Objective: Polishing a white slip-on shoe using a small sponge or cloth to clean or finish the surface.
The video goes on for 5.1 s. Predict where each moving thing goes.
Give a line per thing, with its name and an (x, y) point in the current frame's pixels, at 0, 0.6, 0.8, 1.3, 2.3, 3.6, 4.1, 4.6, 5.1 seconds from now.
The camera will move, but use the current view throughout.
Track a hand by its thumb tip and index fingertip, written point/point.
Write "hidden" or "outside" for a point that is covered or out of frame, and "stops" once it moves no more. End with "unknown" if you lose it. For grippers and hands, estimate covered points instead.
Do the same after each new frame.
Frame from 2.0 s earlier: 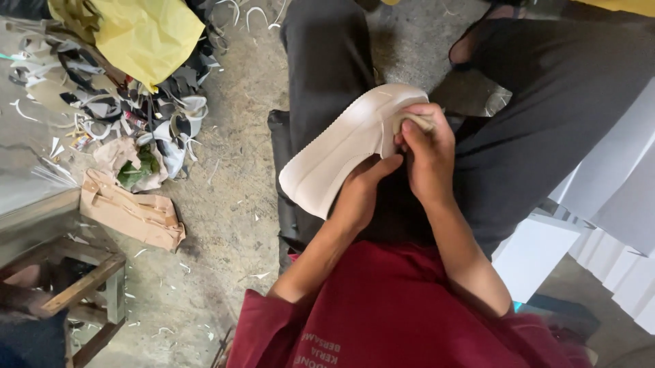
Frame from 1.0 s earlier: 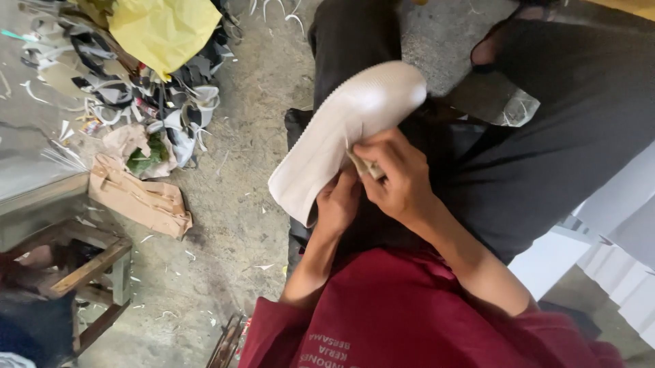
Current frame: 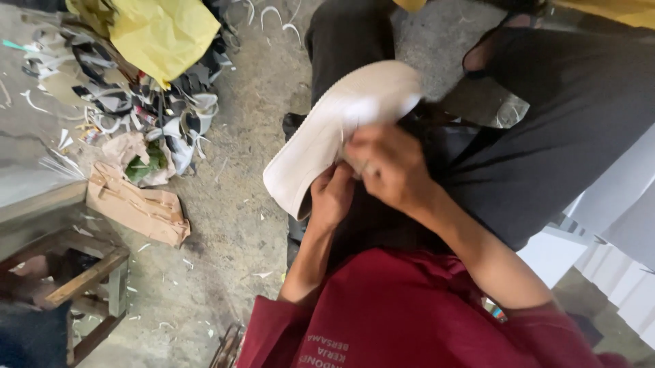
white slip-on shoe: (330, 131) (332, 126) (350, 131) (352, 115) (371, 128) (374, 119) (379, 114) (392, 116) (385, 109)
small folded tan rubber pad: (360, 164) (360, 165) (511, 73) (439, 133) (438, 167) (420, 215) (416, 210) (499, 149) (414, 202)
left hand: (348, 163)/(356, 182) (351, 160)/(355, 178) (339, 179)/(356, 139) (288, 146)/(353, 109) (349, 187)/(386, 146) (380, 234)/(410, 182) (379, 235)/(408, 185) (384, 224)/(400, 144) (389, 235)/(415, 167)
right hand: (355, 150)/(341, 147) (363, 148)/(350, 150) (485, 58)/(511, 47) (414, 137)/(424, 123) (421, 166)/(428, 148) (395, 206)/(410, 196) (394, 200)/(407, 187) (470, 143)/(498, 128) (402, 199)/(407, 182)

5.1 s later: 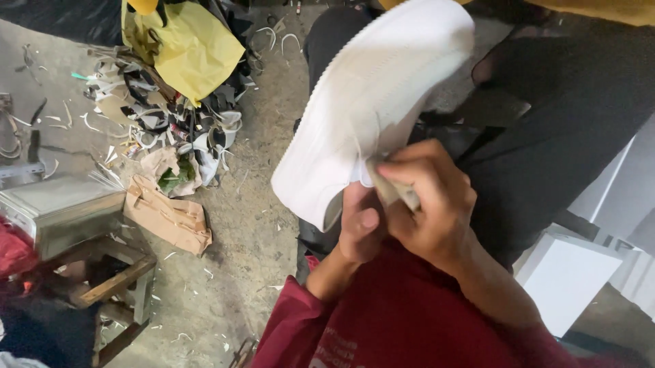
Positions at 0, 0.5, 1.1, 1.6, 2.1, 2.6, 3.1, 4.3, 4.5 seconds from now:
white slip-on shoe: (366, 107) (416, 114) (446, 112) (446, 104) stops
small folded tan rubber pad: (392, 186) (510, 124) (493, 139) (479, 130) (481, 122) (488, 123) (481, 118) (521, 111) (489, 118)
left hand: (371, 218)/(399, 161) (429, 191)/(443, 172) (462, 146)/(447, 160) (455, 130)/(452, 149) (448, 133)/(449, 135) (448, 130)/(451, 134) (448, 130)/(450, 132) (447, 125)/(434, 147) (453, 125)/(447, 139)
right hand: (383, 186)/(382, 166) (484, 113)/(504, 103) (475, 132)/(488, 134) (461, 113)/(471, 121) (466, 115)/(480, 112) (468, 114)/(483, 114) (466, 112)/(481, 108) (494, 109)/(512, 105) (466, 110)/(482, 110)

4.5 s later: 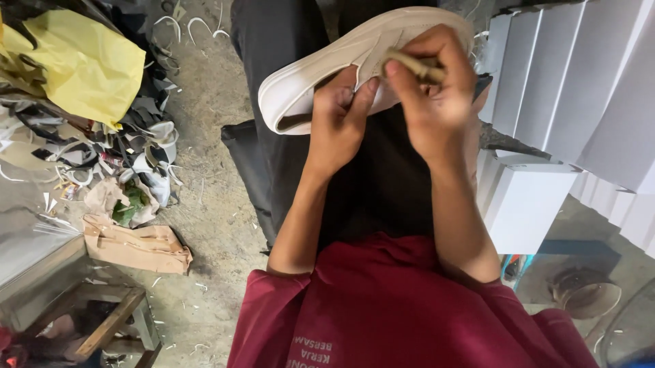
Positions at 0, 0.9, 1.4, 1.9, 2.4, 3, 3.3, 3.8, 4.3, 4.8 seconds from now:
white slip-on shoe: (358, 59) (356, 56) (356, 56) (356, 53) (352, 49) (351, 48) (350, 46) (350, 46) (354, 66) (333, 94)
small folded tan rubber pad: (412, 65) (393, 66) (397, 64) (398, 58) (393, 57) (394, 54) (393, 51) (395, 48) (488, 102) (453, 144)
left hand: (375, 85)/(375, 102) (369, 85)/(374, 86) (370, 84)/(373, 81) (370, 83)/(375, 76) (366, 81)/(374, 63) (366, 78)/(373, 66) (366, 74)/(369, 66) (365, 74)/(369, 66) (345, 118)/(344, 123) (329, 175)/(338, 168)
right hand: (384, 62)/(402, 58) (372, 64)/(385, 59) (374, 64)/(388, 57) (376, 56)/(389, 51) (371, 54)/(383, 49) (375, 51)/(388, 49) (371, 48)/(385, 45) (372, 44)/(386, 44) (447, 107)/(472, 79) (435, 153)/(447, 130)

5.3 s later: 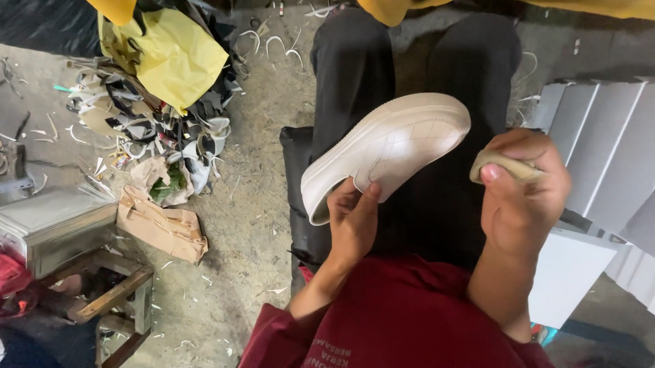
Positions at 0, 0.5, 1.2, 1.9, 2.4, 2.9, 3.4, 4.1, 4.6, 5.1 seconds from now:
white slip-on shoe: (381, 148) (402, 136) (416, 122) (377, 179) (369, 168) (364, 169) (362, 168) (356, 169) (359, 169) (378, 190)
small folded tan rubber pad: (505, 167) (509, 157) (441, 154) (512, 129) (473, 154) (466, 138) (472, 159) (496, 154) (493, 114) (578, 161)
left hand: (375, 189)/(382, 179) (358, 190)/(377, 142) (412, 153)/(418, 127) (369, 204)/(375, 194) (397, 180)/(381, 179) (392, 175)/(372, 180) (384, 180)/(370, 181) (372, 184)/(361, 181) (360, 191)/(361, 184) (358, 231)/(361, 185)
right hand: (489, 170)/(504, 159) (494, 158)/(508, 155) (426, 138)/(435, 141) (498, 136)/(499, 122) (456, 151)/(458, 146) (442, 127)/(446, 123) (452, 145)/(454, 146) (480, 143)/(479, 147) (480, 115)/(486, 103) (563, 163)/(576, 145)

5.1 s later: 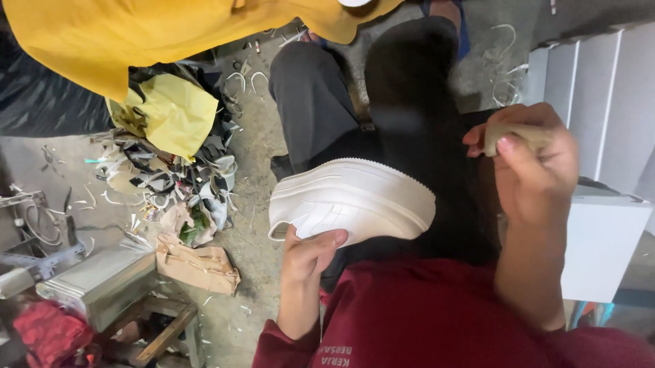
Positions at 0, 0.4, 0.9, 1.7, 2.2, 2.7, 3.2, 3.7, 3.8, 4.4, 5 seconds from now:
white slip-on shoe: (346, 202) (331, 205) (345, 197) (354, 199) (368, 183) (373, 181) (382, 177) (376, 172) (421, 225) (378, 191) (374, 184)
small folded tan rubber pad: (517, 138) (509, 133) (480, 161) (494, 137) (417, 211) (386, 210) (358, 208) (371, 181) (374, 173) (391, 140) (363, 189)
left hand: (337, 245)/(327, 201) (365, 233)/(366, 215) (381, 225)/(391, 219) (390, 250)/(393, 222) (394, 225)/(393, 184) (394, 228)/(401, 195) (403, 230)/(409, 199) (412, 223)/(416, 190) (414, 225)/(418, 190) (394, 222)/(397, 188) (350, 180)/(382, 193)
right hand: (504, 143)/(510, 124) (500, 137)/(503, 125) (460, 164)/(468, 151) (473, 135)/(489, 124) (399, 215)/(404, 209) (386, 197)/(371, 206) (357, 195)/(352, 206) (348, 174)/(340, 177) (328, 160)/(324, 169) (373, 146)/(383, 131) (359, 181)/(347, 182)

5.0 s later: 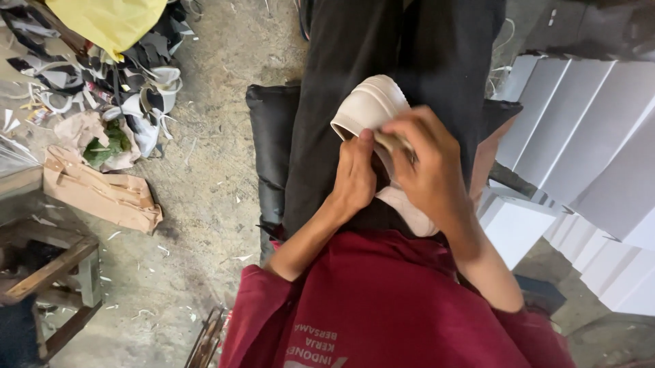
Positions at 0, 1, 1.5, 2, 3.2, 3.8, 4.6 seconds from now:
white slip-on shoe: (385, 143) (403, 158) (415, 114) (457, 138) (449, 126) (448, 129) (446, 122)
small folded tan rubber pad: (394, 144) (387, 63) (446, 172) (550, 154) (502, 173) (507, 167) (555, 199)
left hand: (364, 132)/(386, 155) (370, 144)/(378, 160) (417, 174)/(430, 136) (460, 194)/(491, 161) (477, 181)/(476, 170) (484, 174)/(470, 176) (456, 202)/(468, 198)
right hand: (389, 134)/(380, 132) (376, 66)/(382, 51) (426, 168)/(436, 156) (526, 148)/(546, 128) (471, 164)/(492, 152) (490, 144)/(495, 151) (537, 200)/(548, 184)

